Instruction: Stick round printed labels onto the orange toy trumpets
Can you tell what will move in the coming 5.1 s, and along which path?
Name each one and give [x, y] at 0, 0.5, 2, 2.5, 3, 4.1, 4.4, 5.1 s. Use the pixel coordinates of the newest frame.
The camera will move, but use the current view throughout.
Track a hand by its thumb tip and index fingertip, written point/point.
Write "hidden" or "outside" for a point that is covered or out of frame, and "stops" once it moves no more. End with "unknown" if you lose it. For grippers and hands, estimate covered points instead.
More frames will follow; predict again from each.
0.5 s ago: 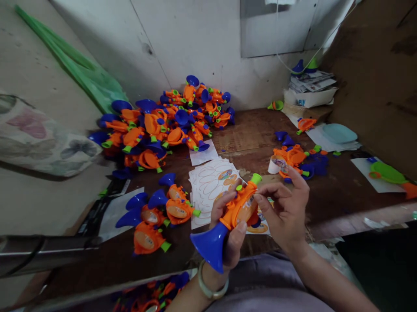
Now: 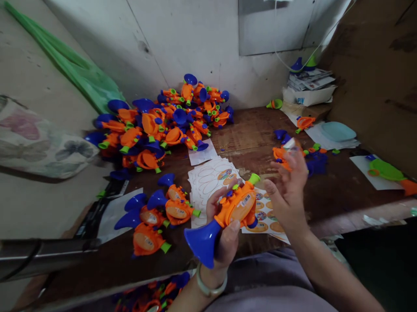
orange toy trumpet with blue bell: [237, 206] [244, 197] [237, 197] [236, 196] [234, 199] [231, 202] [159, 201] [145, 220]
partly used sheet of oval labels: [216, 184] [216, 184] [216, 184] [216, 184] [216, 184] [216, 184] [216, 184] [229, 181]
colourful oval label: [289, 146] [256, 182] [244, 204] [242, 204] [238, 204] [232, 206] [167, 200] [145, 219]
left hand: [238, 219]/[226, 191] [252, 216]/[235, 187] [239, 216]/[229, 190] [236, 210]/[228, 189] [234, 214]/[224, 192] [232, 210]/[223, 190] [171, 205]/[155, 190] [205, 207]/[191, 187]
right hand: [255, 186]/[279, 158] [248, 216]/[263, 183] [241, 209]/[255, 200] [239, 208]/[251, 200] [246, 189]/[245, 193] [232, 193]/[241, 170] [246, 179]/[246, 166] [248, 173]/[254, 163]

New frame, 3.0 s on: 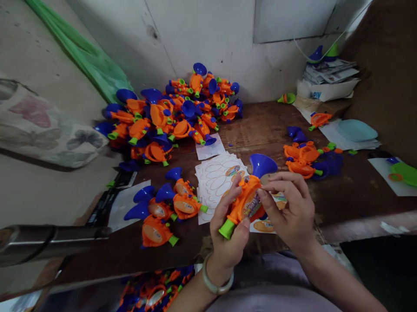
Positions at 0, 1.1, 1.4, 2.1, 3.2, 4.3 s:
orange toy trumpet with blue bell: [248, 198] [243, 200] [170, 196] [156, 212] stops
partly used sheet of oval labels: [222, 178] [222, 178] [222, 178] [239, 178] [233, 196] [230, 195]
colourful oval label: [253, 205] [245, 205] [177, 195] [156, 211] stops
left hand: [249, 214]/[239, 191] [245, 210]/[236, 188] [182, 200]/[166, 184] [215, 204]/[200, 183] [240, 197]/[233, 185] [223, 188]/[218, 178]
right hand: [261, 189]/[261, 193] [245, 192]/[255, 168] [256, 177]/[257, 163] [259, 171]/[265, 161] [259, 198]/[249, 193] [265, 208]/[263, 198]

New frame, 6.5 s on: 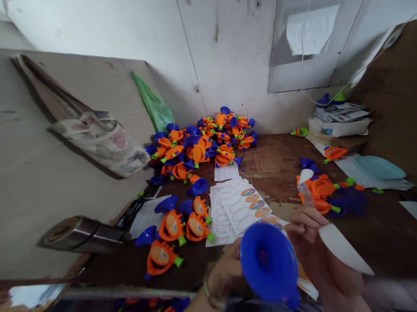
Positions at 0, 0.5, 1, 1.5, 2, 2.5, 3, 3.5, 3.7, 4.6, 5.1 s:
orange toy trumpet with blue bell: [267, 260] [264, 244] [255, 225] [256, 221] [256, 220] [256, 221] [253, 221] [271, 203] [253, 214] stops
orange oval label: [344, 248] [279, 226] [259, 231] [260, 226] [261, 225] [260, 227] [257, 228] hidden hidden hidden hidden
colourful oval label: [305, 179] [278, 186] [282, 184] [281, 183] [283, 183] [282, 184] [292, 180] [316, 176] [252, 229] [256, 222] [257, 221]
left hand: [261, 268]/[264, 245] [261, 249]/[254, 215] [259, 246]/[247, 210] [259, 234]/[246, 212] [256, 229]/[246, 212] [254, 234]/[245, 217] [252, 237]/[242, 216] [267, 236]/[254, 208] [259, 231]/[248, 206] [260, 239]/[249, 210] [256, 230]/[248, 209]
right hand: [323, 218]/[316, 203] [278, 220]/[290, 195] [267, 227]/[294, 197] [269, 224]/[292, 195] [271, 222]/[293, 197] [270, 217]/[294, 196] [268, 209]/[297, 188] [271, 217]/[285, 201] [254, 251]/[260, 220] [263, 214]/[271, 216] [264, 213]/[272, 217]

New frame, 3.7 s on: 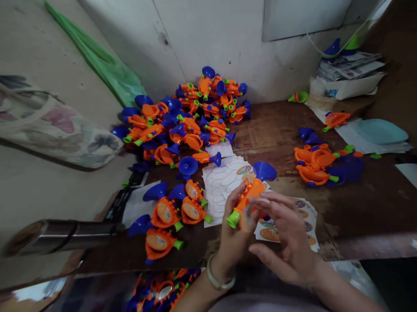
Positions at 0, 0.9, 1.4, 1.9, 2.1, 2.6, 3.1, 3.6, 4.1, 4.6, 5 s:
orange toy trumpet with blue bell: [251, 198] [253, 200] [252, 198] [250, 197] [249, 197] [241, 200] [173, 209] [175, 218] stops
partly used sheet of oval labels: [233, 179] [233, 179] [233, 179] [233, 179] [233, 179] [233, 179] [233, 179] [233, 186] [242, 189] hidden hidden
colourful oval label: [251, 215] [256, 209] [256, 206] [254, 204] [252, 205] [244, 207] [203, 214] [176, 218] stops
colourful oval label: hidden hidden hidden hidden hidden hidden hidden hidden hidden [251, 198] [251, 212]
left hand: [258, 212]/[244, 187] [260, 225]/[245, 193] [255, 214]/[244, 191] [251, 213]/[243, 193] [250, 214]/[242, 193] [241, 216]/[234, 195] [192, 221]/[190, 201] [236, 189]/[234, 183] [238, 173]/[235, 173] [246, 195]/[247, 197] [258, 200]/[254, 207]
right hand: [253, 236]/[260, 206] [262, 196]/[272, 199] [264, 195]/[273, 198] [260, 194]/[267, 195] [259, 192]/[264, 194] [251, 186]/[278, 155] [255, 187]/[258, 171] [256, 187]/[257, 167] [255, 173]/[254, 167] [259, 191]/[254, 185] [268, 205]/[252, 203]

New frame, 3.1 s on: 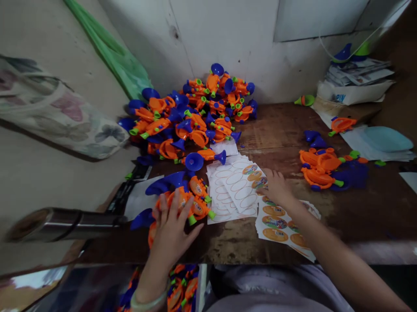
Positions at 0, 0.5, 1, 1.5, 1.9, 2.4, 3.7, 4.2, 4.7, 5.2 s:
orange toy trumpet with blue bell: [176, 205] [179, 214] stops
partly used sheet of oval labels: [246, 185] [244, 180] [245, 182] [252, 217] [258, 226] [259, 216] [260, 229] [264, 231] [252, 191] [235, 178]
colourful oval label: [209, 211] [180, 214] stops
orange oval label: hidden hidden hidden hidden hidden hidden [270, 205] [270, 203] [269, 216] [267, 229]
colourful oval label: hidden hidden hidden [257, 197] [256, 211] [256, 230] [281, 200] [280, 196] [280, 207] [281, 218]
left hand: [193, 218]/[192, 198] [238, 188]/[237, 181] [241, 172]/[239, 172] [253, 193]/[253, 196] [266, 199]/[261, 206] [261, 189]/[254, 197] [267, 187]/[264, 180] [274, 191]/[270, 185] [254, 167]/[258, 161] [184, 153]/[185, 150]
right hand: [257, 187]/[260, 171] [258, 187]/[260, 167] [258, 173]/[258, 167] [264, 191]/[260, 184] [274, 204]/[259, 202] [261, 236]/[259, 246] [280, 211]/[270, 213] [279, 206]/[273, 208] unknown

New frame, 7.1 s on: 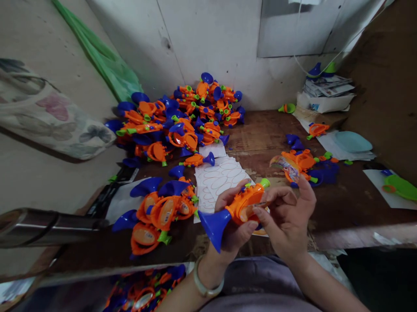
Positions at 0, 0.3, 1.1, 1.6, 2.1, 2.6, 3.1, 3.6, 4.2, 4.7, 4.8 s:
orange toy trumpet with blue bell: [246, 204] [246, 200] [248, 188] [251, 184] [251, 185] [261, 179] [230, 187] [233, 187] [234, 186] stops
orange oval label: [251, 211] [251, 209] [251, 200] [251, 197] [248, 200] [261, 190] hidden hidden hidden hidden hidden
colourful oval label: [285, 165] [284, 165] [279, 160] [280, 154] [273, 155] [300, 148] [231, 198] [243, 201] [241, 200] stops
left hand: [256, 225]/[237, 193] [253, 217]/[236, 191] [249, 204]/[238, 187] [247, 204]/[239, 186] [246, 204]/[237, 187] [246, 198]/[242, 189] [244, 207]/[231, 185] [240, 208]/[228, 180] [244, 207]/[233, 182] [239, 202]/[232, 181] [237, 203]/[231, 182]
right hand: [256, 207]/[296, 175] [258, 203]/[292, 170] [258, 196]/[287, 168] [259, 190]/[288, 166] [253, 188]/[275, 167] [274, 178]/[300, 159] [232, 238]/[236, 204] [245, 189]/[253, 187] stops

